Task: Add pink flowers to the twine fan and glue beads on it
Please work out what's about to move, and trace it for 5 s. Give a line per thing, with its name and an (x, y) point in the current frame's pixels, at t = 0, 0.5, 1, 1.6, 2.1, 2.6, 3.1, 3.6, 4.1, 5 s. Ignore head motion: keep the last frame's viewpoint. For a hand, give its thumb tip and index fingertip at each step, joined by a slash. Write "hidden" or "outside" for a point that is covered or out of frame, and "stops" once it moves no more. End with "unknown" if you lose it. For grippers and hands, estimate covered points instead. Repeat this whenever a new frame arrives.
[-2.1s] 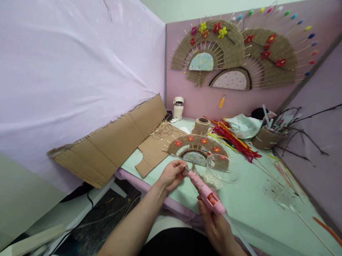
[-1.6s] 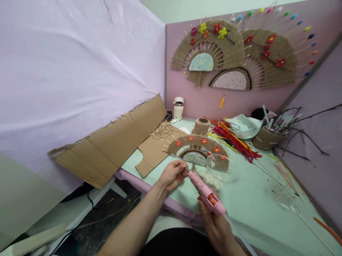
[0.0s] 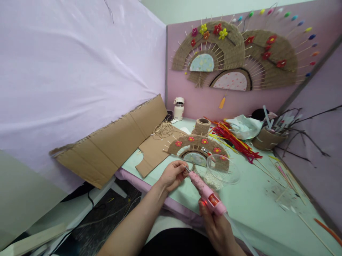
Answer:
pink hot glue gun: (208, 195) (208, 195) (207, 195) (284, 187) (267, 153) (266, 154) (267, 154) (267, 155) (268, 155) (269, 157)
small white bead: (185, 167) (185, 167) (186, 167) (174, 152) hidden hidden hidden hidden hidden hidden
left hand: (186, 166)/(186, 168) (186, 166)/(186, 168) (185, 165)/(186, 168) (175, 151)/(174, 154) (179, 128)/(178, 129) (181, 131)/(180, 131) (181, 131)/(181, 132) (181, 131)/(181, 132) (177, 127)/(177, 123) (180, 141)/(178, 128)
right hand: (201, 203)/(200, 194) (200, 204)/(201, 196) (199, 204)/(201, 196) (262, 186)/(248, 173) (257, 154)/(247, 156) (257, 154)/(247, 156) (256, 155)/(247, 156) (257, 155)/(247, 157) (259, 155)/(248, 157) (260, 157)/(248, 157)

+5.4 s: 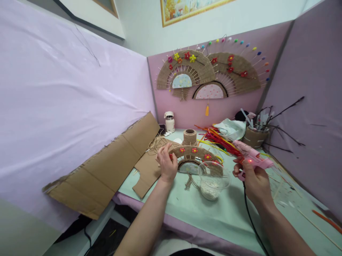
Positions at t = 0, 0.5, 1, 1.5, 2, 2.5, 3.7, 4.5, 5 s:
left hand: (172, 154)/(170, 143) (172, 154)/(170, 144) (172, 154)/(170, 144) (172, 154)/(170, 144) (173, 154)/(171, 145) (172, 154)/(170, 144) (220, 177)/(222, 179) unknown

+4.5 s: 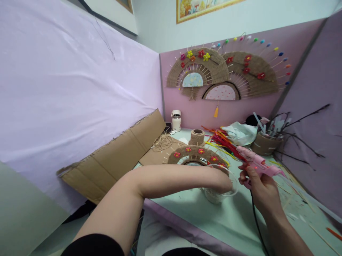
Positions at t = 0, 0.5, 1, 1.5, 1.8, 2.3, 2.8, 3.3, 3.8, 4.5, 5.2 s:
pink hot glue gun: (256, 163) (256, 163) (258, 163) (263, 207) (221, 204) (212, 202) stops
small white bead: hidden hidden (190, 164) (186, 169) (185, 170) (185, 172) (185, 172) (186, 175) stops
right hand: (247, 165)/(241, 167) (247, 165)/(241, 167) (249, 165)/(242, 166) (251, 212)/(237, 199) (214, 213)/(207, 206) (205, 210)/(202, 204) (205, 210)/(202, 204) (203, 211)/(201, 205) (204, 213)/(202, 207) (204, 214)/(203, 210) (206, 213)/(202, 214)

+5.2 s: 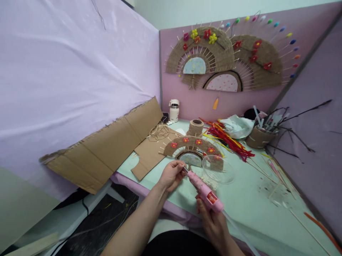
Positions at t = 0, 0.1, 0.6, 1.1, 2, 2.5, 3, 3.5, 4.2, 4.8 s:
pink hot glue gun: (206, 192) (206, 192) (205, 192) (211, 195) (256, 148) (260, 148) (261, 148) (262, 149) (263, 149) (260, 149)
left hand: (183, 165)/(184, 168) (183, 165)/(184, 168) (183, 164)/(184, 167) (181, 163)/(182, 167) (187, 128)/(185, 129) (188, 130)/(185, 130) (188, 130)/(185, 130) (189, 131)/(185, 131) (186, 125)/(186, 123) (182, 139)/(184, 127)
right hand: (200, 201)/(196, 201) (200, 202)/(196, 200) (200, 200)/(196, 202) (203, 205)/(199, 199) (250, 149)/(240, 153) (253, 150)/(243, 153) stops

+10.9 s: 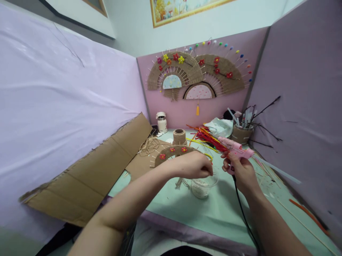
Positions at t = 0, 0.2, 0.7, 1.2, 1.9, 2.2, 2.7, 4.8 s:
pink hot glue gun: (235, 149) (234, 150) (242, 153) (208, 203) (197, 199) (196, 200) stops
left hand: (207, 174)/(210, 180) (188, 182)/(190, 180) (168, 172)/(168, 173) (168, 175)/(169, 173) (170, 175)/(170, 176) (169, 175)/(171, 177) (169, 176)/(173, 178) (171, 176)/(174, 179)
right hand: (229, 152)/(225, 155) (227, 152)/(223, 155) (234, 158)/(229, 158) (202, 214)/(195, 209) (190, 209)/(188, 204) (190, 209)/(187, 203) (190, 210)/(188, 205) (190, 211)/(189, 207)

